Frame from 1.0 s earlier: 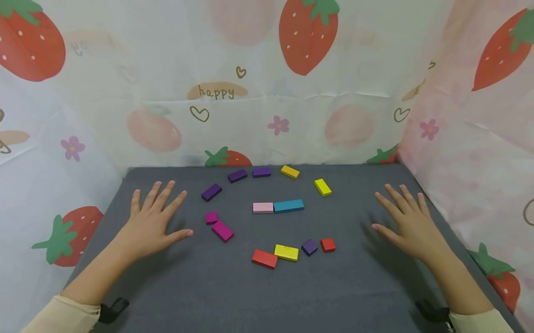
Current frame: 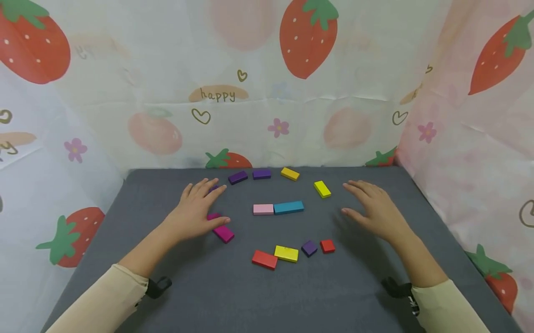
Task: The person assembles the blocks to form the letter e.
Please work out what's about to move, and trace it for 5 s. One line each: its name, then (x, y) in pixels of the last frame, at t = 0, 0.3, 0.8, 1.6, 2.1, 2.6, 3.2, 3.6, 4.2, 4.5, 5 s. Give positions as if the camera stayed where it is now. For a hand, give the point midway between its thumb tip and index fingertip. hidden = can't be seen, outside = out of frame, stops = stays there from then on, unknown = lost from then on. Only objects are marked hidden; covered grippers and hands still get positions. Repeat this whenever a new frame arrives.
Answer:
left hand: (227, 201) (239, 199) (252, 200) (261, 201) (264, 202) (265, 204) (266, 206) (267, 208) stops
right hand: (336, 197) (324, 193) (304, 193) (286, 197) (279, 201) (279, 203) (281, 205) (281, 205) (283, 207) stops

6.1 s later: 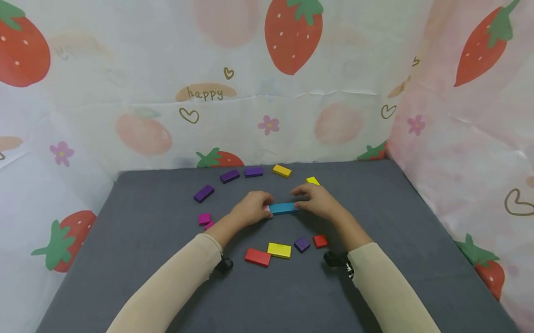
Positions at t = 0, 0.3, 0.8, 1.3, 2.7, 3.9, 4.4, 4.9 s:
bright yellow block: (313, 181) (313, 181) (313, 181) (312, 185) (298, 186) (292, 192) stops
right hand: (288, 196) (299, 190) (308, 179) (308, 181) (294, 183) (288, 190) stops

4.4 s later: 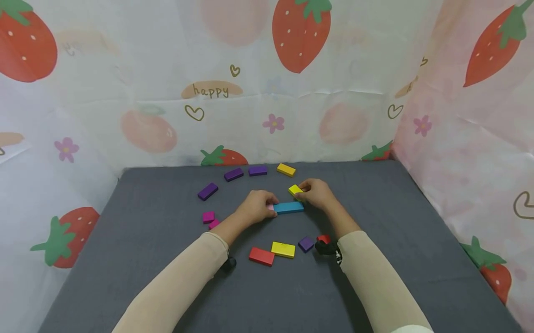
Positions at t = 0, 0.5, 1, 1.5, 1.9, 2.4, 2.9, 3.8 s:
left hand: (274, 205) (274, 205) (274, 205) (275, 205) (275, 205) (275, 205) (275, 205) (275, 193)

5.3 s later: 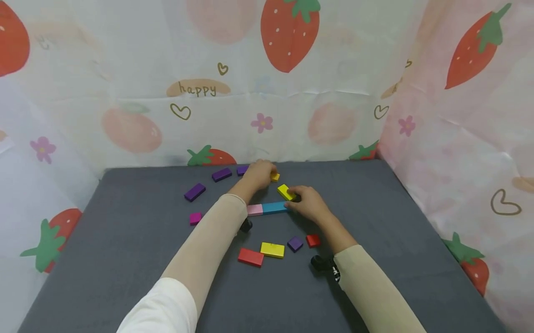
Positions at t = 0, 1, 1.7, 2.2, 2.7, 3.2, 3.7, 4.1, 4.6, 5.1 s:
right hand: (282, 195) (282, 195) (282, 195) (282, 195) (282, 195) (282, 195) (282, 195) (282, 191) (278, 184) (273, 183)

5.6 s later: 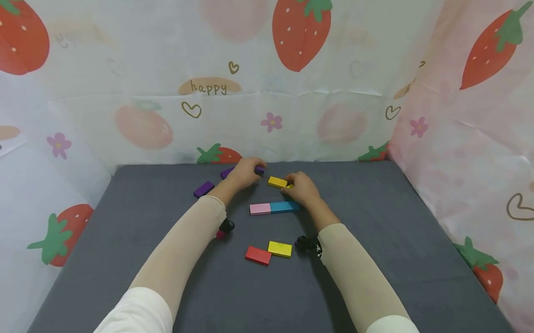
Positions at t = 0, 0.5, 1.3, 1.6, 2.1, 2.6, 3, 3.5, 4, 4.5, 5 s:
purple rectangular block: (258, 170) (258, 170) (256, 169) (255, 168) (258, 172) (260, 181) stops
left hand: (261, 172) (248, 167) (250, 169) (249, 168) (251, 171) (252, 179) stops

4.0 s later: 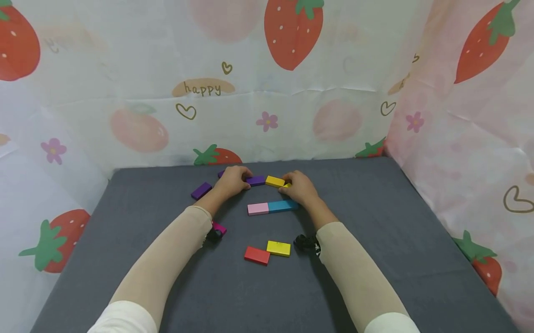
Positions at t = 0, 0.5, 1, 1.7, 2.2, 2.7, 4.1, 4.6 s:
left hand: (250, 180) (250, 180) (250, 180) (250, 180) (250, 180) (250, 180) (225, 171) (225, 172)
right hand: (277, 183) (277, 183) (277, 183) (270, 177) (262, 176) stops

